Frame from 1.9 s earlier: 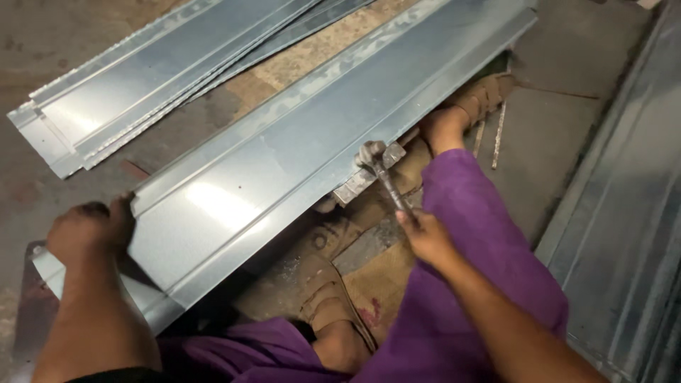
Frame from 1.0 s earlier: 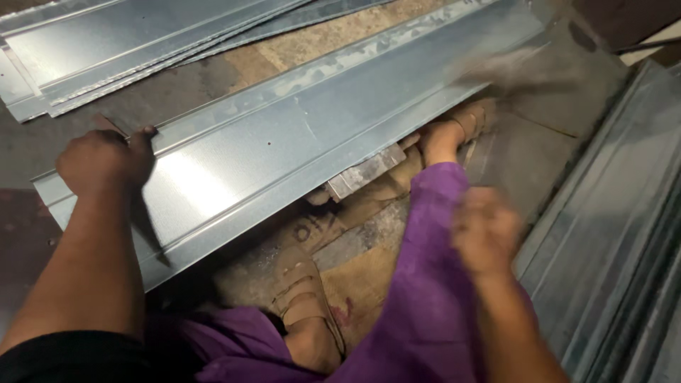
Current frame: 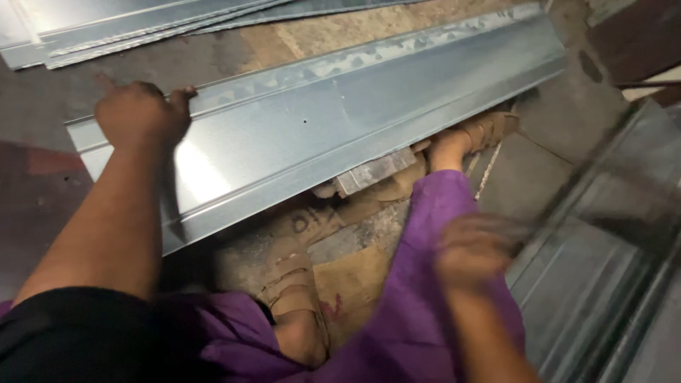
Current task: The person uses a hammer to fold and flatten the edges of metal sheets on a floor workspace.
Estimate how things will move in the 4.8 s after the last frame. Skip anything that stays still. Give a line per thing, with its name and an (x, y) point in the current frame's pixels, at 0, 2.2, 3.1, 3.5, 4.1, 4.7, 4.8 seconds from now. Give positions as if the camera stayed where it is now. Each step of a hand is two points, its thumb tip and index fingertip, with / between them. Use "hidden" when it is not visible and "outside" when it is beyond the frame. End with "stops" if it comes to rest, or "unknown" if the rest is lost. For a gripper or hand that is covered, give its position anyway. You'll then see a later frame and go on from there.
ball-peen hammer: (564, 232) (564, 130) (561, 238) (616, 217) (616, 200) (598, 162) (654, 261)
left hand: (189, 84)/(157, 110) (206, 81)/(173, 99) (205, 85)/(169, 104) (203, 88)/(169, 110) (200, 91)/(168, 115) (201, 86)/(171, 109) (202, 88)/(170, 110)
right hand: (455, 226)/(454, 217) (507, 221)/(499, 228) (466, 234)/(455, 233) (610, 225)/(567, 214) (551, 224)/(531, 217) (548, 221)/(527, 237) (563, 237)/(562, 232)

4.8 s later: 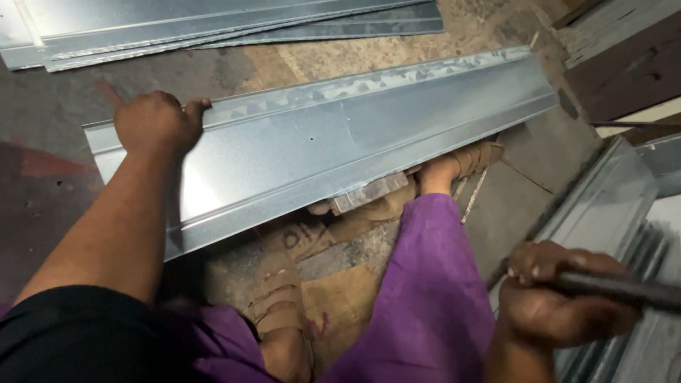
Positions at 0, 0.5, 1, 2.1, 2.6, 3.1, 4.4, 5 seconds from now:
ball-peen hammer: (628, 290) (579, 178) (438, 178) (418, 188) (412, 191) (413, 190) (398, 175) (417, 177)
long galvanized metal sheet: (338, 135) (335, 135) (334, 136) (333, 135) (332, 136) (333, 135) (332, 125) (334, 120)
left hand: (206, 102)/(171, 120) (204, 102)/(172, 122) (204, 102)/(170, 119) (200, 104)/(167, 122) (200, 101)/(164, 123) (202, 101)/(169, 120) (90, 123)/(95, 146) (107, 105)/(99, 131)
right hand: (546, 264)/(545, 260) (530, 246)/(501, 248) (445, 231)/(435, 253) (424, 232)/(418, 248) (428, 224)/(427, 235) (412, 227)/(412, 233) (386, 199)/(392, 194) (399, 191)/(394, 208)

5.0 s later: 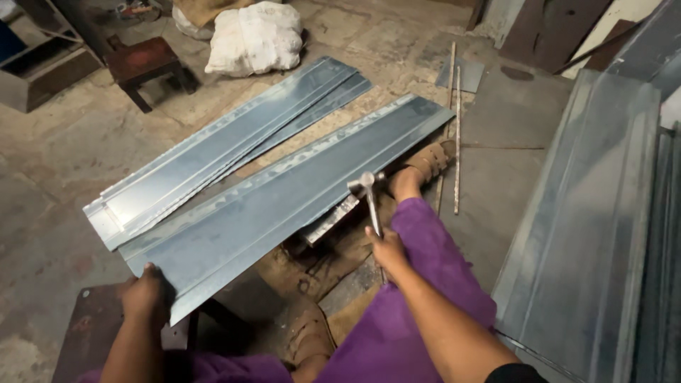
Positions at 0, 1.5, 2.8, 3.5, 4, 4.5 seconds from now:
ball-peen hammer: (370, 202) (407, 226) (434, 103) (431, 160) (427, 140) (410, 133)
long galvanized metal sheet: (298, 194) (335, 172) (330, 176) (330, 174) stops
left hand: (151, 251)/(154, 269) (234, 243)/(217, 264) (242, 236)/(233, 247) (243, 233)/(236, 243) (243, 230)/(235, 240) (241, 227)/(233, 242)
right hand: (361, 218)/(368, 233) (397, 240)/(402, 242) (426, 133)/(445, 114) (422, 161)/(429, 148) (421, 128)/(429, 110) (393, 171)/(404, 164)

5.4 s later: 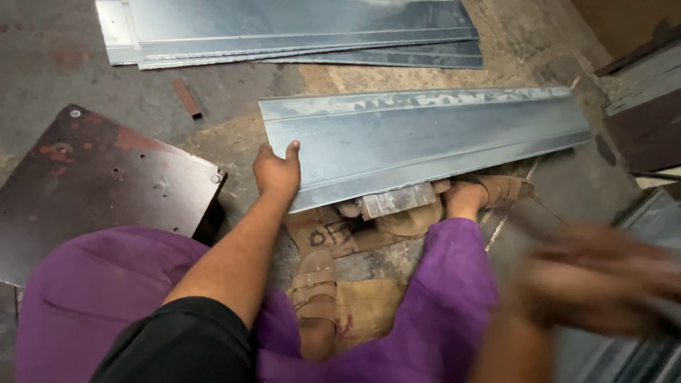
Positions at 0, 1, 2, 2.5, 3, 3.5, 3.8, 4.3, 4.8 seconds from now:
ball-peen hammer: (596, 261) (553, 189) (487, 226) (652, 292) (674, 253) (514, 192) (655, 294) outside (623, 204)
right hand: (545, 250)/(587, 241) (492, 218)/(504, 211) (432, 222)/(448, 208) (583, 246)/(586, 242) (585, 223)/(585, 232) (483, 223)/(485, 227) (559, 233)/(576, 232) (654, 230)/(651, 233) (530, 208)/(536, 224)

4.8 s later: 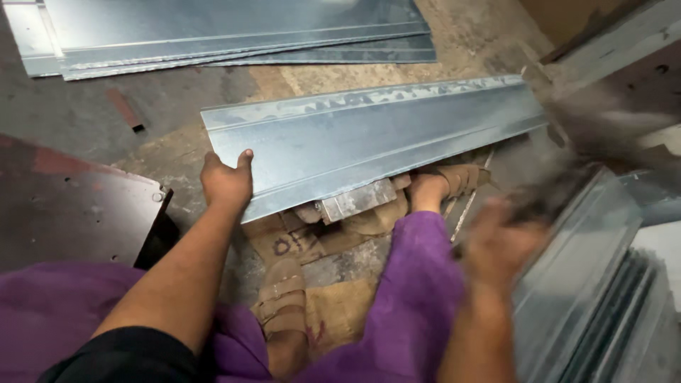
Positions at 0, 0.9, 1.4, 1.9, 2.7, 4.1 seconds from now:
ball-peen hammer: (564, 186) (530, 244) (622, 243) (496, 167) (387, 200) (509, 216)
long galvanized metal sheet: (375, 138) (373, 138) (367, 140) (367, 136) (372, 135) (388, 119)
left hand: (249, 153)/(223, 160) (248, 154)/(220, 160) (234, 155)/(205, 164) (227, 152)/(200, 164) (228, 149)/(200, 160) (284, 151)/(245, 157)
right hand: (483, 198)/(490, 212) (465, 225)/(485, 216) (635, 259)/(601, 225) (476, 209)/(457, 222) (397, 219)/(397, 217) (489, 224)/(481, 222)

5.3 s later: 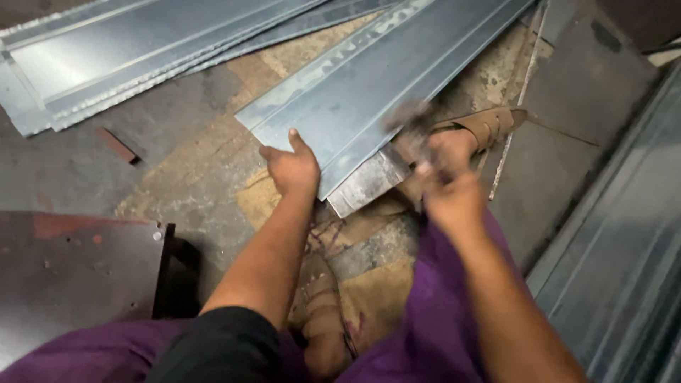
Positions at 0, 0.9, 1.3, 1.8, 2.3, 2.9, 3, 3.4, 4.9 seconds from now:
ball-peen hammer: (420, 147) (620, 160) (420, 150) (391, 182) (542, 215) (570, 231) (365, 208) (515, 230) (426, 153)
left hand: (293, 130)/(262, 149) (290, 129)/(263, 147) (290, 130)/(272, 148) (287, 129)/(275, 146) (285, 130)/(275, 144) (288, 131)/(279, 145) stops
right hand: (419, 162)/(435, 144) (540, 137)/(537, 138) (424, 163)/(433, 161) (393, 195)/(400, 184) (496, 203)/(522, 168) (483, 229)/(488, 209) (390, 227)/(397, 204) (446, 237)/(444, 227) (429, 197)/(445, 178)

